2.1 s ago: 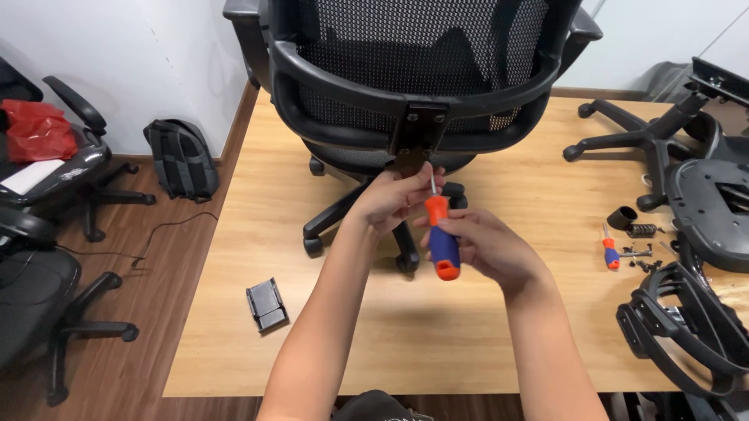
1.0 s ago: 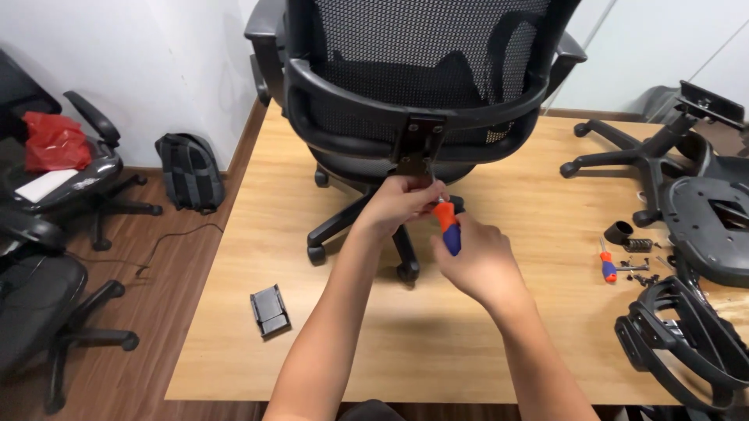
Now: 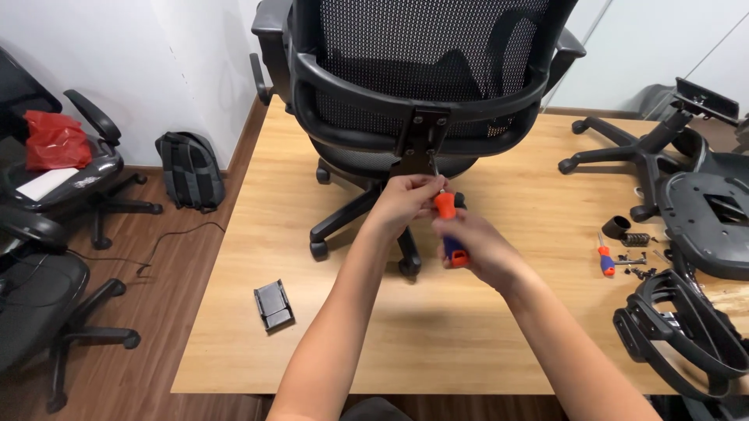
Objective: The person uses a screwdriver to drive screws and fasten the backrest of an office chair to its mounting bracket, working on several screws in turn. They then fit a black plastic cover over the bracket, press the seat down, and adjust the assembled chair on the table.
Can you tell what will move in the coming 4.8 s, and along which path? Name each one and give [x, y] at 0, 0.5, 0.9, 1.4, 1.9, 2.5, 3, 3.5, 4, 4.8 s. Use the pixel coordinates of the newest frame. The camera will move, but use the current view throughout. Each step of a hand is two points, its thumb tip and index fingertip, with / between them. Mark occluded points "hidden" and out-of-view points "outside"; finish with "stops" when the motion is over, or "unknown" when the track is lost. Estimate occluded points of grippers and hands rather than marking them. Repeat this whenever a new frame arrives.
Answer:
orange and blue screwdriver: [447, 214] [444, 217] [451, 211] [438, 217] [439, 214] [440, 208] [437, 215] [445, 211] [446, 212] [460, 205]
left hand: [441, 177]/[448, 185] [440, 173]/[449, 185] [439, 190]/[456, 178] [440, 191]/[455, 187] [445, 193]/[455, 192] [435, 193]/[452, 184] [437, 187]/[451, 190] [439, 195]/[452, 191] [447, 193]/[464, 187] [452, 192]/[462, 194]
right hand: [443, 218]/[436, 222] [437, 223]/[430, 224] [453, 214]/[441, 220] [449, 219]/[431, 228] [434, 226]/[431, 234] [445, 218]/[437, 235] [430, 229]/[435, 241] [430, 224]/[438, 232] [455, 210]/[442, 223] [450, 216]/[463, 220]

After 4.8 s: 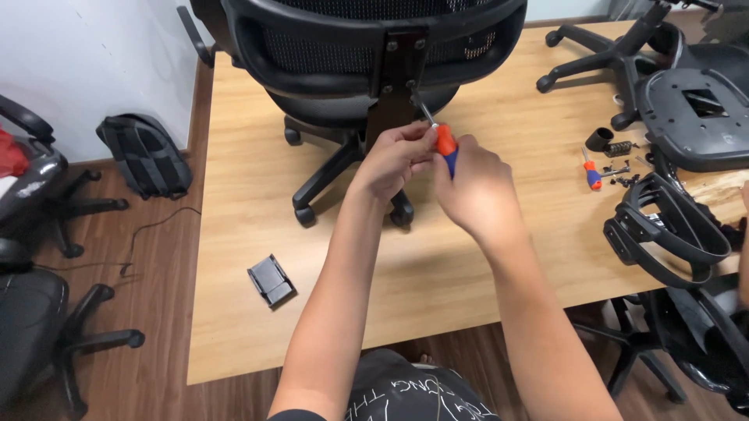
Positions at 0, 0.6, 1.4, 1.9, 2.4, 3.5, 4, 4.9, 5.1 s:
orange and blue screwdriver: [446, 143] [438, 144] [448, 147] [439, 161] [438, 160] [435, 157] [434, 152] stops
left hand: [434, 130]/[445, 131] [436, 124]/[452, 130] [405, 120]/[393, 107] [401, 105]/[389, 70] [403, 105]/[392, 70] [401, 103]/[393, 69] [376, 86]/[368, 89] [419, 112]/[435, 117] [425, 111]/[428, 123]
right hand: [437, 156]/[451, 159] [430, 158]/[445, 147] [446, 151]/[437, 160] [439, 169]/[430, 175] [435, 168]/[434, 183] [420, 169]/[448, 154] [421, 157]/[441, 152] [431, 147]/[428, 167] [409, 169]/[442, 154]

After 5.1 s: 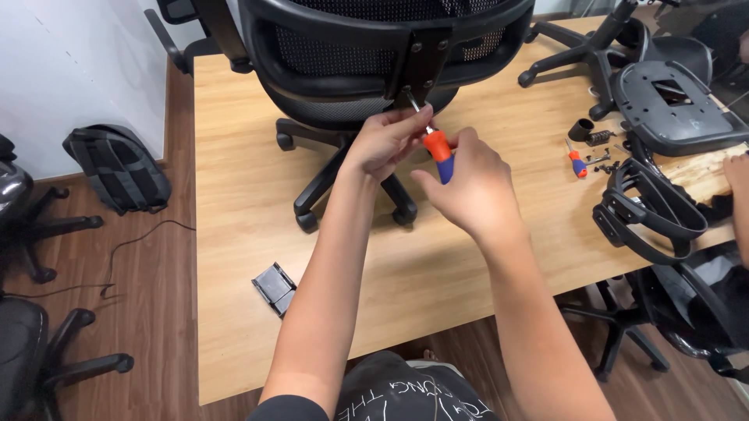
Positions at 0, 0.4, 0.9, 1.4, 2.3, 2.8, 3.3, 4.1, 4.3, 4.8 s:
orange and blue screwdriver: [438, 147] [434, 146] [434, 147] [437, 139] [435, 138] [436, 140] [439, 145] [444, 138] [459, 137] [478, 139]
left hand: [429, 108]/[430, 120] [421, 103]/[431, 107] [422, 104]/[432, 105] [421, 101]/[435, 107] [422, 101]/[427, 119] [420, 104]/[429, 109] [426, 103]/[429, 116] [406, 98]/[396, 68] [410, 102]/[400, 74] [418, 102]/[406, 81]
right hand: [419, 167]/[450, 150] [432, 144]/[434, 165] [436, 142]/[433, 165] [437, 140]/[444, 153] [421, 169]/[455, 143] [420, 163]/[451, 146] [430, 146]/[429, 159] [437, 141]/[454, 158] [448, 132]/[459, 163] [466, 136]/[478, 165]

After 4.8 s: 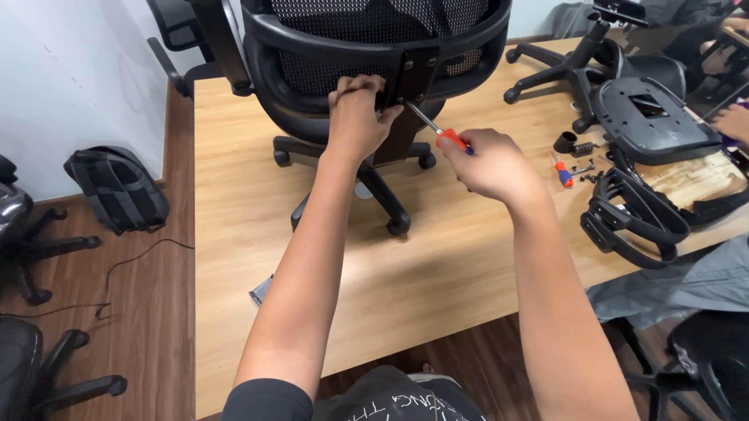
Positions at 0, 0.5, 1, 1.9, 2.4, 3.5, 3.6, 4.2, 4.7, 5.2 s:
orange and blue screwdriver: [451, 139] [449, 121] [447, 119] [427, 131] [293, 230] [315, 293] stops
black plastic cover: [261, 291] [261, 291] [261, 291] [261, 291] [261, 291] [278, 301] [277, 286] [287, 210] [400, 142] [437, 145]
left hand: [398, 109]/[386, 90] [395, 63]/[396, 75] [401, 65]/[397, 73] [385, 93]/[383, 91] [264, 227]/[262, 222] [273, 311]/[267, 318] [273, 296]/[265, 304] [278, 207]/[281, 208] [383, 139]/[374, 141] [393, 137]/[405, 138]
right hand: [441, 138]/[454, 164] [438, 126]/[448, 141] [436, 124]/[451, 139] [425, 136]/[432, 144] [310, 238]/[315, 226] [321, 285]/[325, 276] [311, 271]/[299, 255] [320, 209]/[300, 191] [416, 152]/[403, 126] [448, 129]/[429, 137]

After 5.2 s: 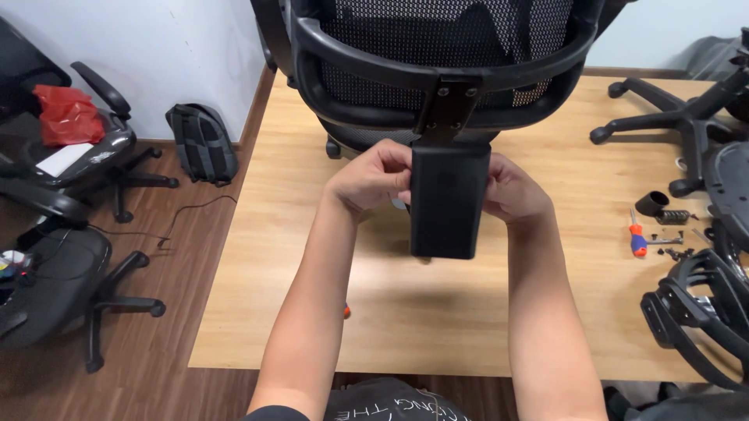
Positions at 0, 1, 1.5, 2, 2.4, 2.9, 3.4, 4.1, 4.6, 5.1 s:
black plastic cover: [448, 199] [447, 125] [453, 112] [447, 113] [446, 112] [455, 105] stops
left hand: [412, 176]/[426, 178] [433, 141]/[425, 111] [453, 119]/[416, 104] [452, 102]/[417, 101] [455, 100]/[426, 97] [443, 62]/[437, 96] [450, 66]/[448, 95] [453, 69]/[448, 90] [447, 67]/[438, 90] [446, 64]/[429, 92]
right hand: [481, 177]/[460, 180] [441, 151]/[448, 122] [451, 129]/[466, 113] [462, 101]/[466, 99] [481, 64]/[447, 92] [478, 65]/[451, 101] [486, 74]/[460, 97] [492, 74]/[477, 79] [489, 67]/[478, 78] [490, 64]/[477, 71]

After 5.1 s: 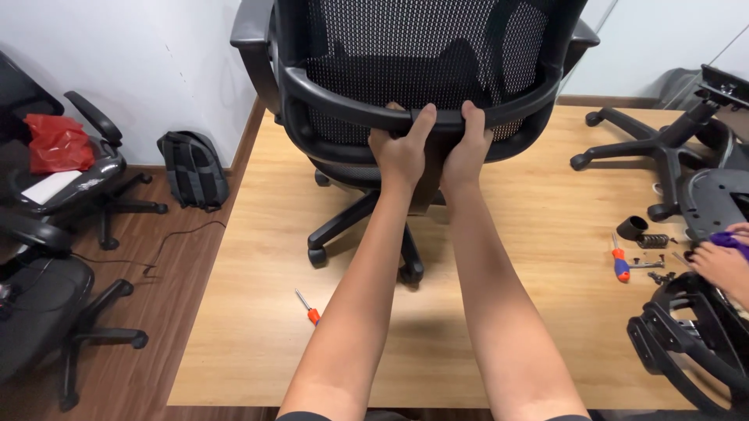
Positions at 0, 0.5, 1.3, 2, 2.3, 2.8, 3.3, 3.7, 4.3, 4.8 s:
black plastic cover: [441, 143] [436, 145] [443, 143] [434, 143] [434, 142] [413, 146] hidden hidden hidden hidden
black mesh-back office chair: [415, 108] [415, 108] [415, 108] [415, 108] [415, 108] [408, 101] [390, 108] [378, 130] [377, 130] [373, 137]
left hand: [430, 106]/[414, 132] [436, 108]/[416, 131] [420, 103]/[424, 126] [390, 110]/[404, 135] [393, 108]/[399, 147] [312, 93]/[329, 103] [236, 76]/[244, 82] [291, 77]/[284, 75] [337, 113]/[341, 113] [270, 70]/[252, 46]
right hand: [472, 106]/[460, 112] [468, 97]/[456, 117] [482, 102]/[460, 110] [497, 116]/[456, 117] [497, 111]/[455, 114] [426, 106]/[435, 132] [427, 93]/[433, 121] [503, 88]/[490, 103] [393, 132]/[426, 149] [493, 132]/[519, 97]

